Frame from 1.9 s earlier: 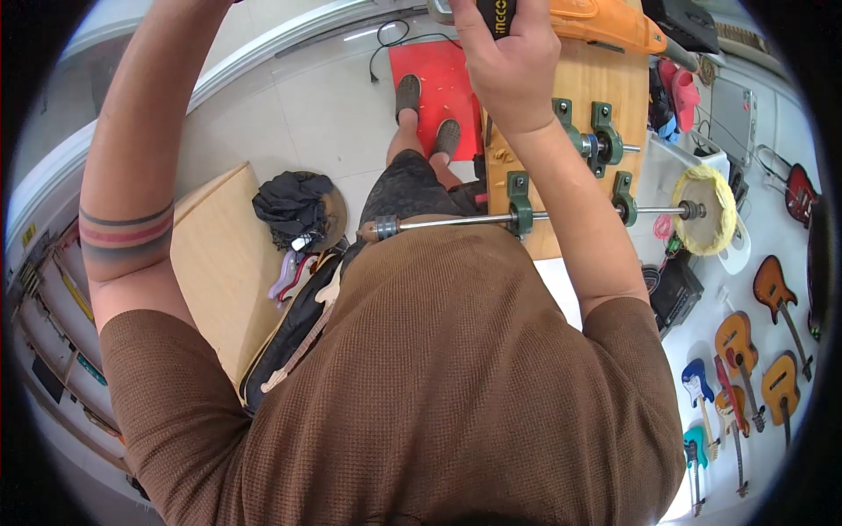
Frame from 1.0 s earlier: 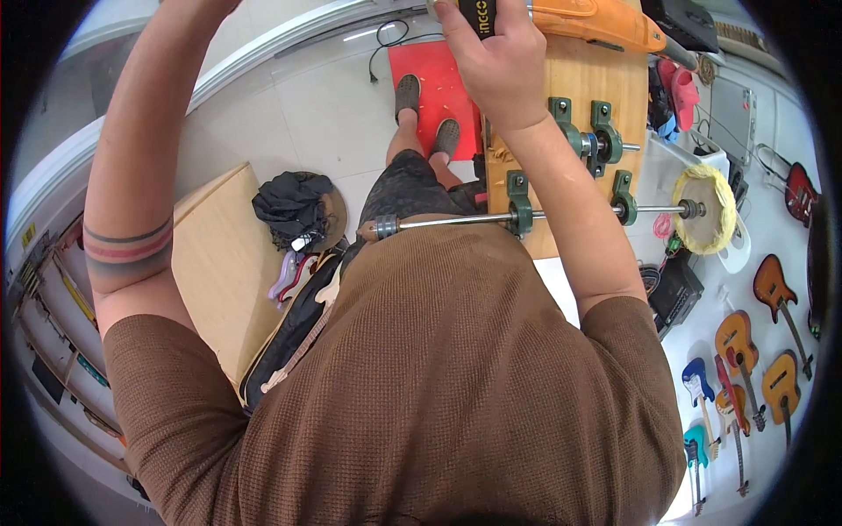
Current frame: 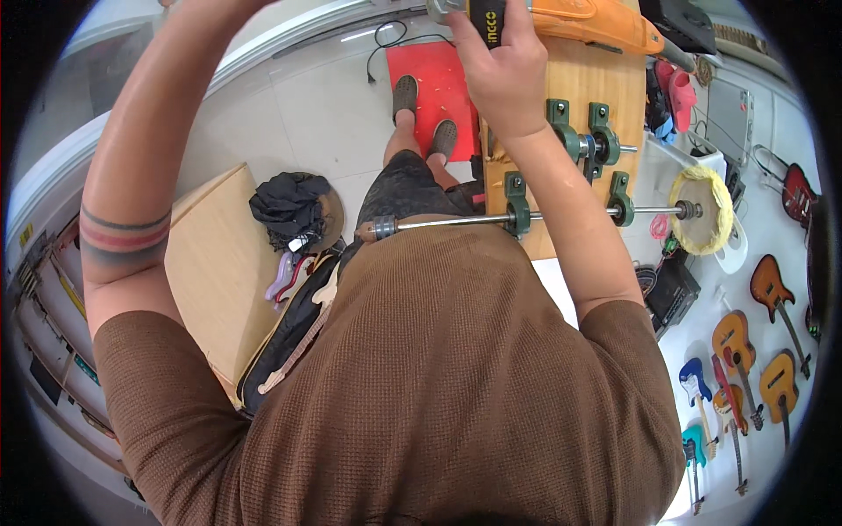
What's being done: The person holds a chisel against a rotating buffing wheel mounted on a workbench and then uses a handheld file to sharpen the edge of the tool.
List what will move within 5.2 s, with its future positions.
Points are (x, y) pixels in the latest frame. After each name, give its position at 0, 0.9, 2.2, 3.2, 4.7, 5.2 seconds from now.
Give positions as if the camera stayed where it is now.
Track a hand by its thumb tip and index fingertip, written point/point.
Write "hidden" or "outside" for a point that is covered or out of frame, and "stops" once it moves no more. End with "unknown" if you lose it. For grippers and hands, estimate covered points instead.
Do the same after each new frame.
black and yellow screwdriver: (488, 21) (511, 15) (490, 19) (476, 22) (508, 28) (508, 28)
right hand: (459, 12)/outside outside (461, 2)/outside (453, 9)/outside (479, 8)/outside (476, 13)/outside

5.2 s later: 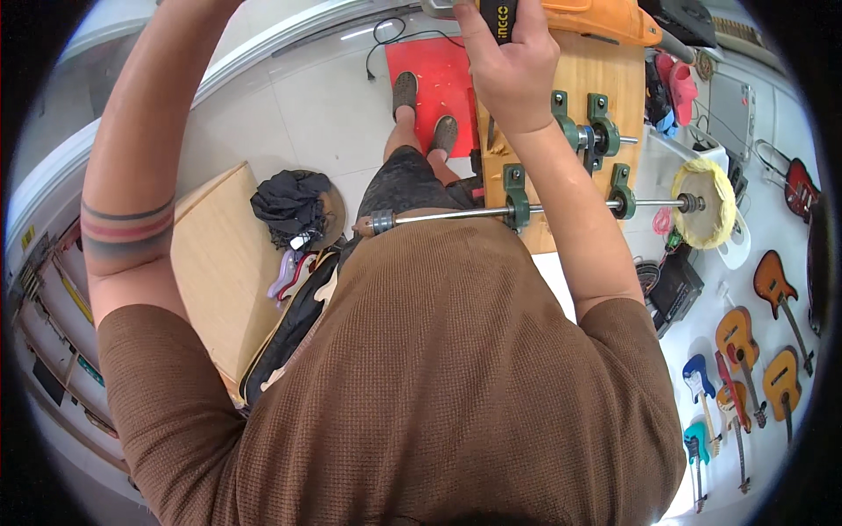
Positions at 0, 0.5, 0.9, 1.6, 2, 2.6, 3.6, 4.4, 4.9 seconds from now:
black and yellow screwdriver: (499, 18) (484, 19) (492, 25) (513, 16) (495, 17) (486, 13) (475, 15) (482, 18) (516, 16)
right hand: (466, 4)/outside (458, 7)/outside (459, 15)/outside outside outside outside (446, 6)/outside (452, 4)/outside outside

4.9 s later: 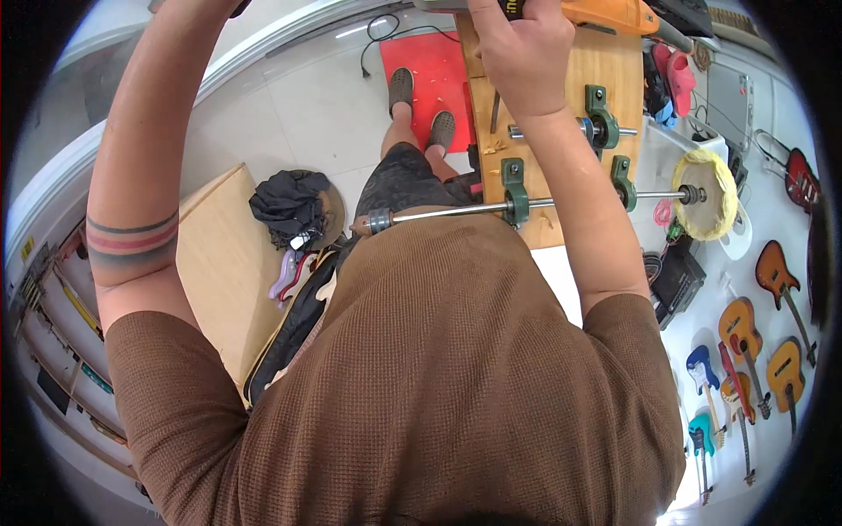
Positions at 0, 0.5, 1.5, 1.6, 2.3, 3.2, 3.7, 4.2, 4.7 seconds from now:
black and yellow screwdriver: (512, 8) (512, 9) (510, 11) (509, 13) (513, 14) (506, 16) (501, 15) (574, 0) (473, 87)
black hammer: (239, 8) hidden hidden hidden hidden hidden hidden (318, 2) (394, 140)
right hand: outside outside outside outside outside outside outside outside (491, 91)/(461, 70)

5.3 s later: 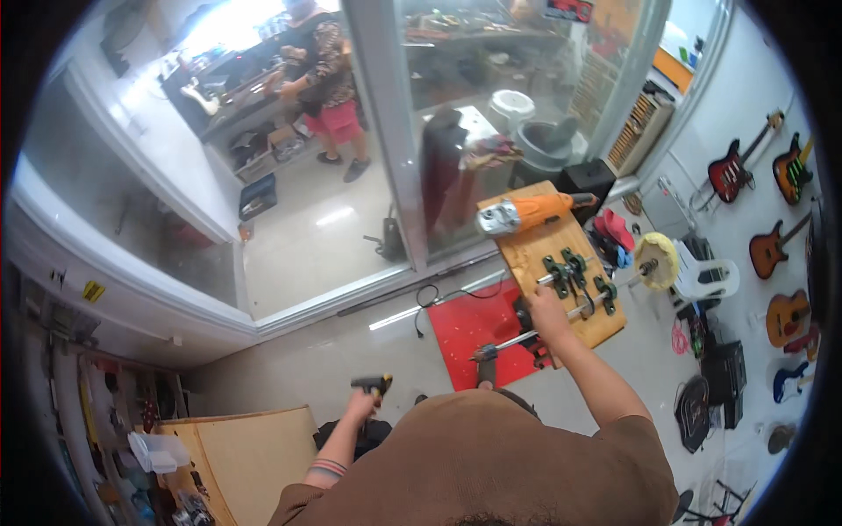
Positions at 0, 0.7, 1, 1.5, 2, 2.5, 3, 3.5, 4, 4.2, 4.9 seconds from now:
black and yellow screwdriver: (384, 385) hidden hidden hidden hidden hidden hidden hidden hidden hidden (349, 308)
black hammer: (367, 388) (315, 450) (321, 430) (321, 430) (327, 408) (329, 411) (329, 384) (311, 362) (314, 349) (314, 345) (319, 322)
left hand: (380, 398)/(375, 397) (330, 453)/(326, 454) (334, 438)/(331, 438) (332, 442)/(329, 442) (335, 422)/(332, 420) (343, 424)/(329, 424) (339, 401)/(329, 400) (318, 378)/(312, 374) (309, 378)/(304, 374) (306, 376)/(301, 372) (334, 329)/(332, 323)
right hand: (532, 304)/(531, 302) (542, 292)/(541, 291) (546, 290)/(545, 289) (534, 295)/(538, 292) (486, 323)/(488, 321) (490, 296)/(497, 284) (482, 294)/(488, 287) (496, 298)/(505, 299) (517, 283)/(524, 276) (505, 283)/(509, 283) (424, 322)/(421, 310)

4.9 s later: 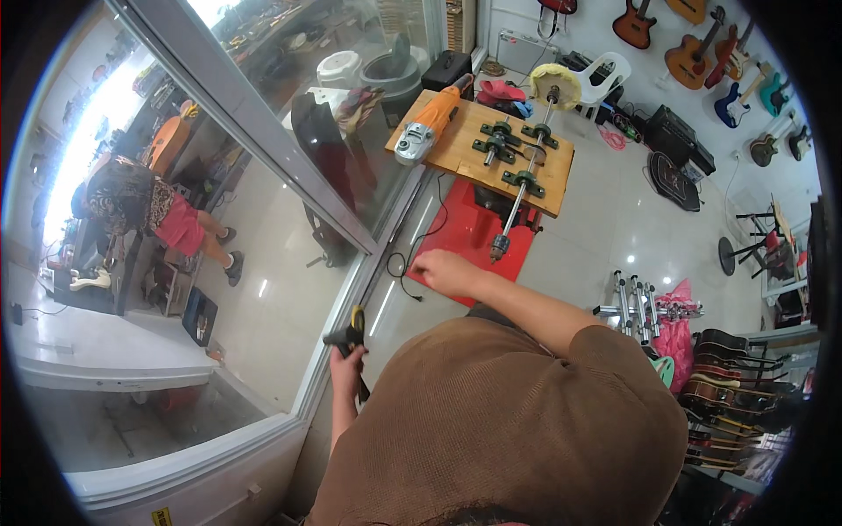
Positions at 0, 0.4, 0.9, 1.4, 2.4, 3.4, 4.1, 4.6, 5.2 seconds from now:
black and yellow screwdriver: (357, 321) (385, 248) (415, 283) (481, 228) (566, 193) (553, 220) (522, 223) (503, 230) (458, 225)
black hammer: (347, 352) (355, 284) (384, 289) (360, 343) (469, 119) (468, 133) stops
left hand: (362, 349)/(355, 346) (372, 286)/(368, 279) (382, 268)/(392, 279) (363, 331)/(363, 336) (470, 136)/(468, 113) (577, 230)/(551, 222) (538, 237)/(516, 228) (516, 240)/(495, 231) (464, 241)/(451, 226)
right hand: (427, 272)/(416, 266) (400, 250)/(402, 209) (428, 315)/(429, 296) (492, 251)/(488, 238) (573, 207)/(575, 198) (555, 231)/(553, 235) (527, 200)/(524, 197) (507, 206)/(509, 205) (488, 208)/(495, 211)

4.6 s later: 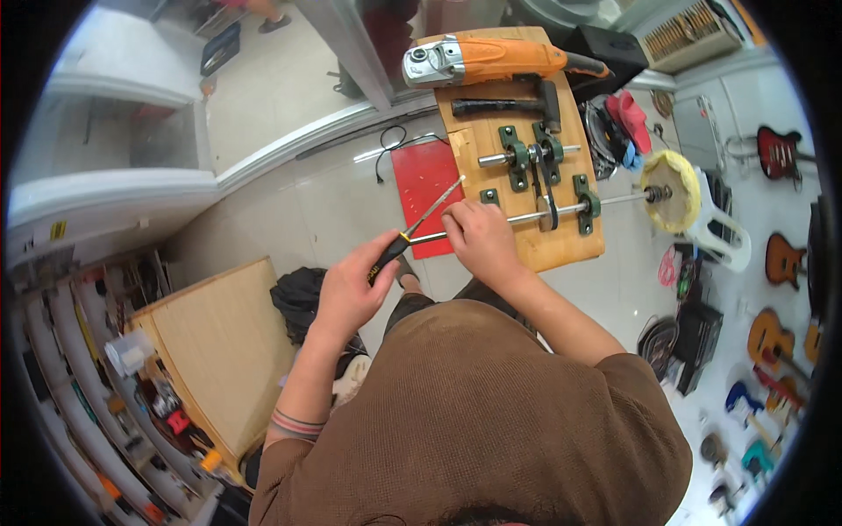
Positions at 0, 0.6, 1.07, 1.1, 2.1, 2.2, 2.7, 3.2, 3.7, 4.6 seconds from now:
black and yellow screwdriver: (400, 242) (369, 189) (381, 155) (382, 154) (402, 103) (405, 99) (453, 25) (445, 13) (418, 46) (391, 123)
left hand: (397, 265)/(393, 234) (354, 210)/(363, 183) (354, 157)/(385, 144) (355, 157)/(388, 145) (384, 90)/(416, 101) (384, 82)/(413, 92) (433, 34)/(458, 22) (431, 33)/(438, 20) (406, 68)/(410, 57) (357, 128)/(397, 112)
right hand: (450, 221)/(454, 221) (430, 201)/(437, 210) (443, 174)/(431, 168) (446, 176)/(433, 169) (447, 159)/(446, 145) (444, 157)/(443, 144) (391, 243)/(397, 264) (378, 221)/(387, 227) (436, 289)/(437, 289) (487, 335)/(497, 352)

